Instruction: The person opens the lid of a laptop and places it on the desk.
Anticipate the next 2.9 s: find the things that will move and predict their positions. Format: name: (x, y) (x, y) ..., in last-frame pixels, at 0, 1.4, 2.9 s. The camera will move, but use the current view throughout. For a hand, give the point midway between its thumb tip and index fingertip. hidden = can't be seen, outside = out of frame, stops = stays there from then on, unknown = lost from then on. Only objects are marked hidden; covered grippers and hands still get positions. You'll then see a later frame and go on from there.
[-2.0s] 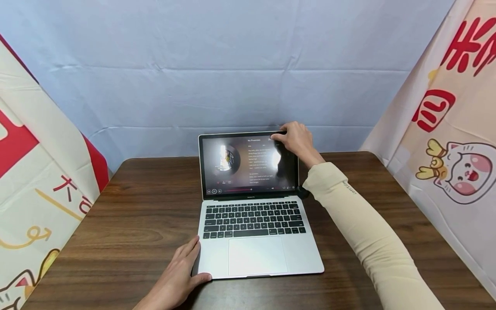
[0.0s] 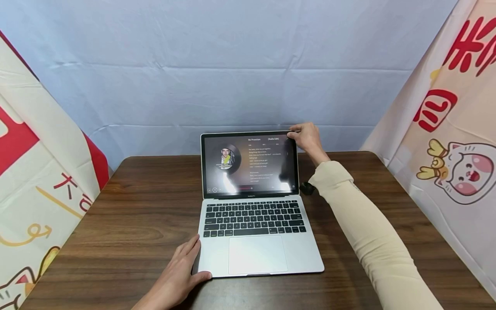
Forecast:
left hand: (213, 256) (211, 253) (180, 188)
right hand: (294, 131) (301, 129) (324, 133)

